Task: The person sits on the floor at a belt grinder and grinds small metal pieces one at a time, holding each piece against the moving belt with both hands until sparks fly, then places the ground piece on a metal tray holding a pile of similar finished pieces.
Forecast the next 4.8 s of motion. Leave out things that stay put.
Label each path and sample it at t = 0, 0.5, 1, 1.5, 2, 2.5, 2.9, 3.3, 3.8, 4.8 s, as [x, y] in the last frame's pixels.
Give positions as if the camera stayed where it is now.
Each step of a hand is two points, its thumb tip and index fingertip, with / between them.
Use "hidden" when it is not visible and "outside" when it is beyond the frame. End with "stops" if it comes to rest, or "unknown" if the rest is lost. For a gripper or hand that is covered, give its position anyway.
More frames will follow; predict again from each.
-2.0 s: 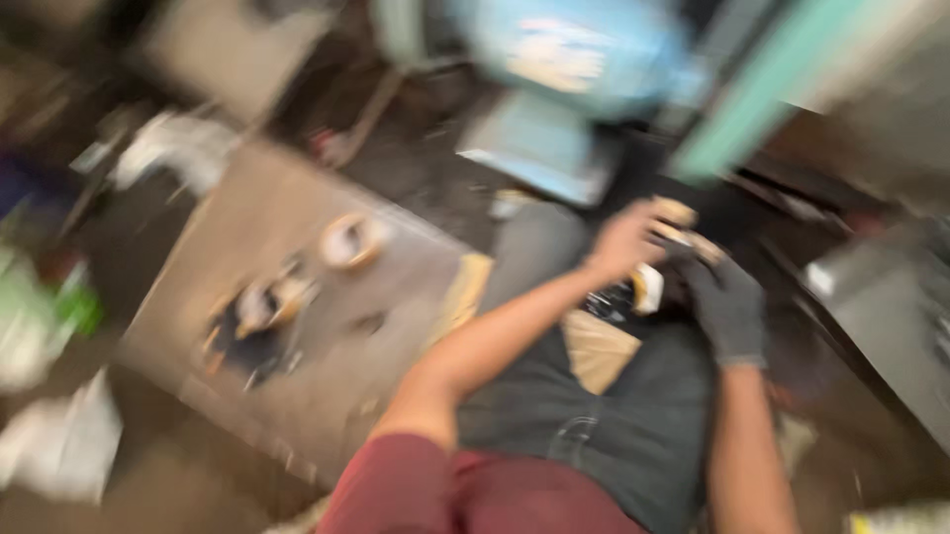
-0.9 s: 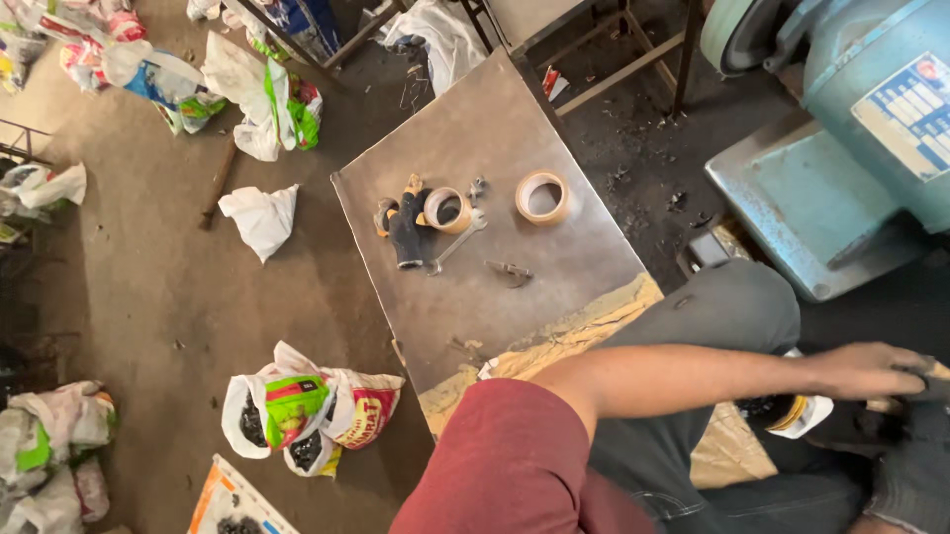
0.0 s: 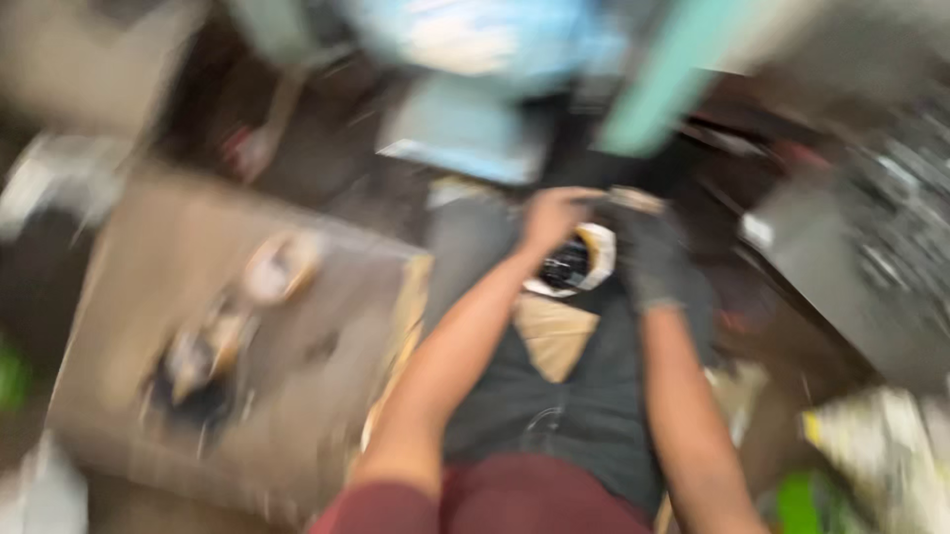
small metal piece: hidden [634, 200] [604, 212] [617, 192] [621, 200] [599, 218] hidden hidden hidden hidden
small metal piece: hidden hidden hidden hidden hidden hidden hidden hidden [613, 246] [611, 205]
left hand: [593, 204]/[607, 187] [597, 203]/[619, 193] [573, 223]/[579, 206] [589, 214]/[595, 195] [595, 214]/[603, 198] [569, 228]/[575, 218] [602, 294]/[609, 271] [603, 260]/[619, 244] [597, 243]/[606, 213] [590, 215]/[608, 207]
right hand: [616, 219]/[610, 209] [649, 199]/[645, 189] [614, 229]/[612, 226] [622, 208]/[619, 208] [643, 197]/[639, 196] [676, 216]/[683, 201] [910, 270]/[931, 262] [649, 268]/[657, 275] [616, 272]/[625, 270] [607, 206]/[597, 205]

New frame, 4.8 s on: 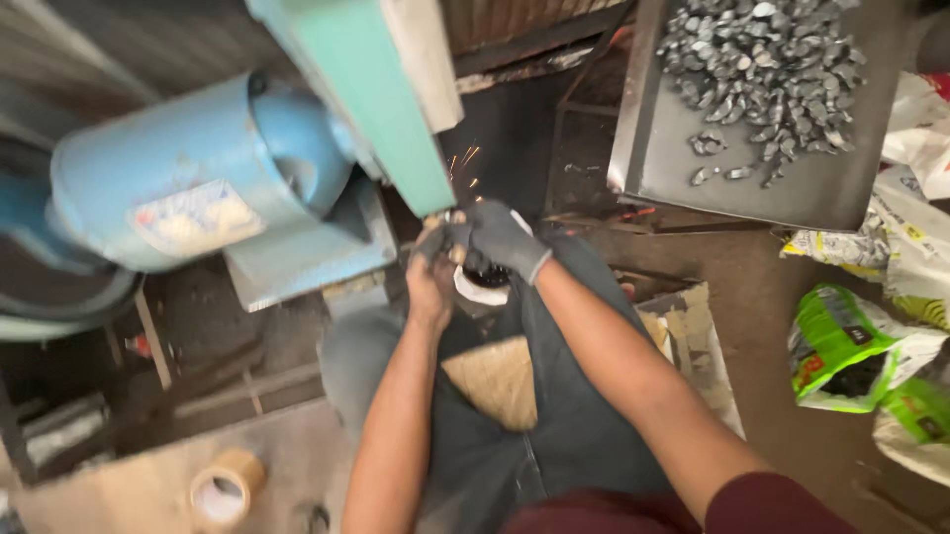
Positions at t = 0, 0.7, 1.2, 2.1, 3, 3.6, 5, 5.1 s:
small metal piece: [450, 217] [453, 210] [467, 235] [460, 229] [456, 220] [452, 207] hidden hidden
small metal piece: hidden hidden hidden hidden hidden hidden [442, 252] [467, 245]
left hand: [435, 239]/[450, 217] [461, 251]/[451, 217] [451, 247]/[452, 251] [441, 251]/[437, 227] [437, 235]/[440, 221] [424, 253]/[439, 228] [447, 245]/[437, 224] [472, 247]/[452, 233]
right hand: [444, 222]/[439, 223] [454, 218]/[456, 228] [479, 239]/[468, 224] [467, 255]/[466, 242] [467, 228]/[466, 204] [473, 197]/[464, 187] [463, 265]/[459, 237] [475, 263]/[476, 233]

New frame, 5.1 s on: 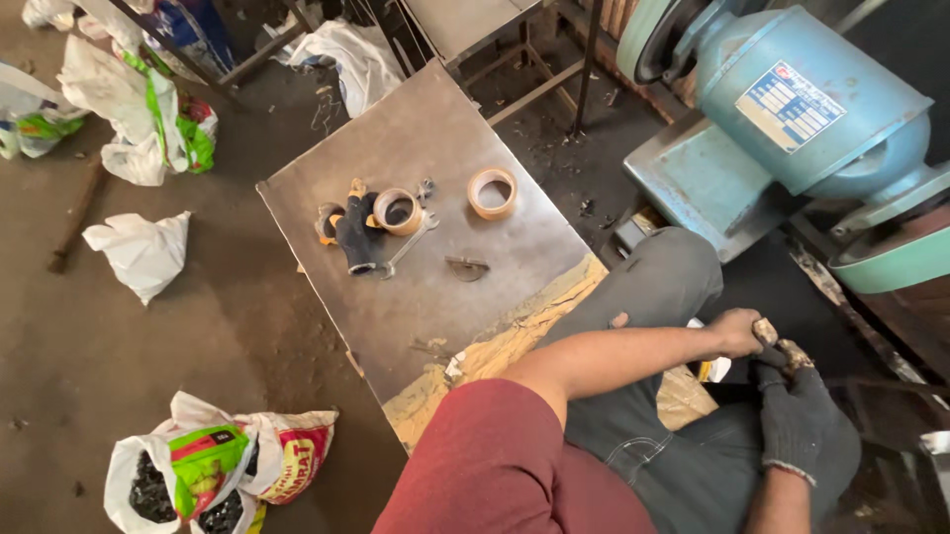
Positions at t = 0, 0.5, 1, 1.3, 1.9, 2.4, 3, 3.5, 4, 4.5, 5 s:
small metal piece: [776, 346] [772, 363] [751, 324] [773, 317] [777, 320] [784, 350] [805, 321] [772, 331] [791, 312] [798, 321] [740, 335]
left hand: [781, 350]/[779, 328] [755, 360]/[793, 347] [746, 317]/[743, 320] [732, 316]/[753, 312] [749, 325]/[765, 323] [753, 336]/[748, 338] [765, 308]/[783, 317] [749, 324]/[752, 312] [752, 318]/[763, 308] [765, 316]/[774, 323] [728, 320]/[742, 324]
right hand: [764, 358]/[790, 350] [765, 381]/[772, 376] [753, 329]/[746, 332] [784, 322]/[764, 330] [780, 330]/[764, 332] [791, 355]/[797, 340] [835, 330]/[824, 321] [773, 342]/[772, 338] [786, 333]/[779, 335] [822, 333]/[819, 327] [886, 392]/[903, 389]

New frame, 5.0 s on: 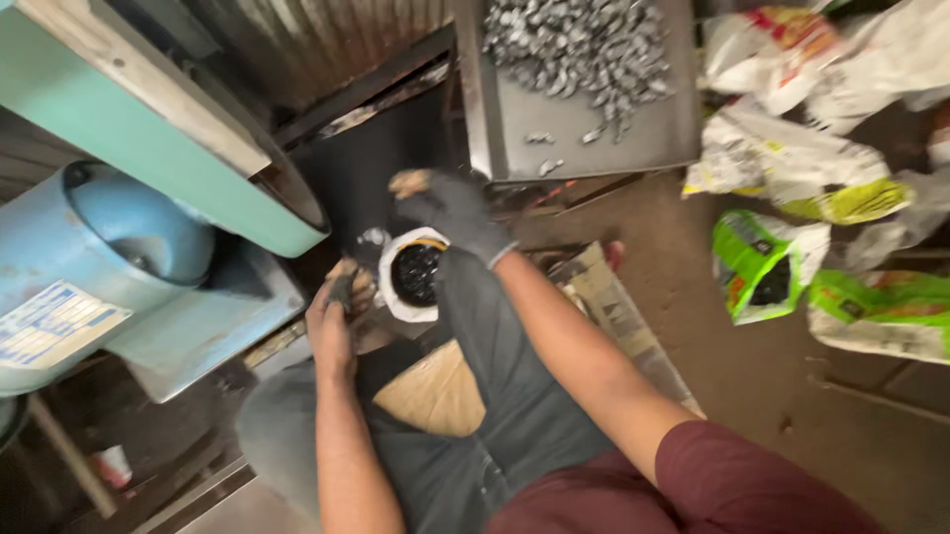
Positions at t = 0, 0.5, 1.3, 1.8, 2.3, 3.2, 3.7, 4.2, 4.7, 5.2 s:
small metal piece: [539, 138] [486, 139] [335, 254] [343, 252] [339, 234] [333, 242] [340, 247] [342, 231] hidden hidden
small metal piece: [592, 135] [592, 135] [592, 135] [592, 135] [592, 135] [592, 135] [592, 135] [592, 135] [504, 186] [412, 239]
left hand: [342, 293]/[350, 269] [399, 273]/[394, 245] [337, 276]/[341, 259] [352, 281]/[343, 264] [333, 269]/[341, 246] [330, 279]/[320, 262] [339, 270]/[334, 259] [327, 269]/[346, 238] [374, 297]/[368, 276] [398, 279]/[392, 251]
right hand: [409, 198]/[407, 181] [487, 151]/[487, 119] [341, 271]/[348, 270] [362, 270]/[358, 248] [351, 230]/[347, 233] [340, 263]/[334, 256] [353, 258]/[343, 238] [334, 202]/[332, 201] [546, 150]/[525, 125] [421, 246]/[425, 216]

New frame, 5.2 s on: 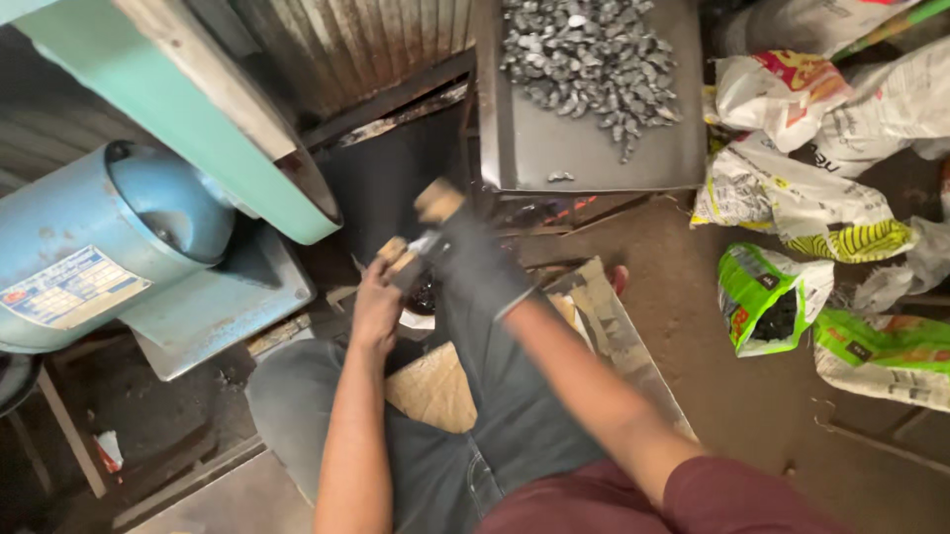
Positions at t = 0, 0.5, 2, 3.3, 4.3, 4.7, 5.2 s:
small metal piece: [425, 242] [386, 291] [361, 244] [338, 243] [358, 232] hidden hidden
small metal piece: [560, 177] [560, 177] [560, 177] [560, 177] [560, 177] [555, 171] [385, 270]
left hand: [407, 281]/[404, 254] [377, 304]/[360, 264] [359, 269]/[359, 258] [350, 266]/[342, 255] [334, 281]/[355, 249] [415, 304]/[407, 282] [385, 297]/[379, 268]
right hand: [433, 249]/[439, 221] [402, 307]/[394, 297] [377, 239]/[371, 238] [360, 257]/[358, 252] [375, 222]/[371, 217] [553, 183]/[553, 165] [399, 286]/[387, 251]

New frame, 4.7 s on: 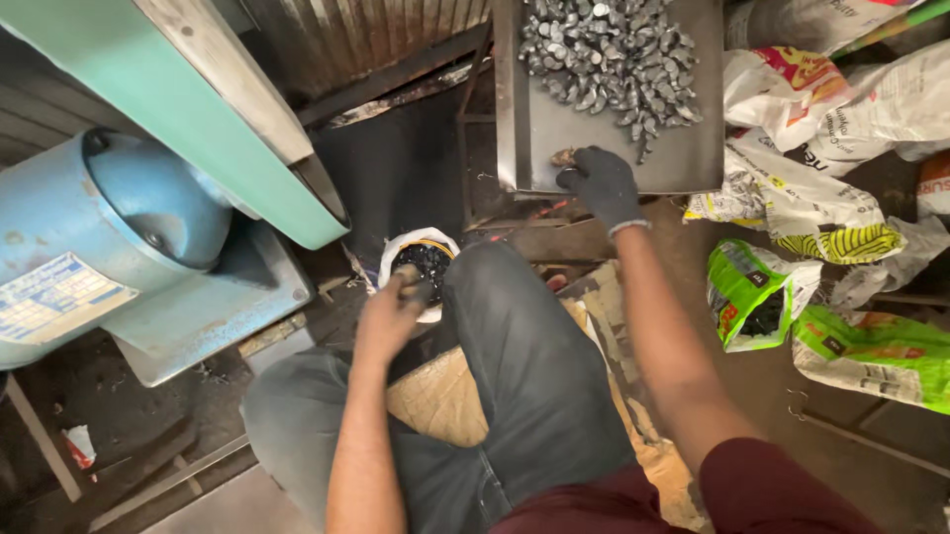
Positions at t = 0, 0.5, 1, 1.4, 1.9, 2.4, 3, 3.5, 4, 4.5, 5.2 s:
small metal piece: [566, 166] [386, 267] [373, 277] [349, 241] [372, 256] [359, 232] [369, 259] [344, 236] [364, 252] [357, 234] hidden
left hand: [415, 302]/[406, 278] [382, 293]/[376, 262] [359, 310]/[336, 257] [344, 275]/[352, 251] [364, 282]/[358, 269] [345, 258]/[356, 231] [352, 281]/[344, 260] [342, 259]/[334, 248] [353, 264]/[360, 254] [338, 280]/[351, 259] [443, 296]/[432, 269]
right hand: [562, 179]/[562, 159] [402, 285]/[390, 249] [390, 305]/[395, 298] [346, 263]/[355, 256] [376, 276]/[371, 250] [363, 209]/[358, 213] [377, 283]/[378, 272] [358, 250]/[364, 246] [373, 243]/[371, 231] [383, 219]/[375, 207] [542, 159]/[542, 148]

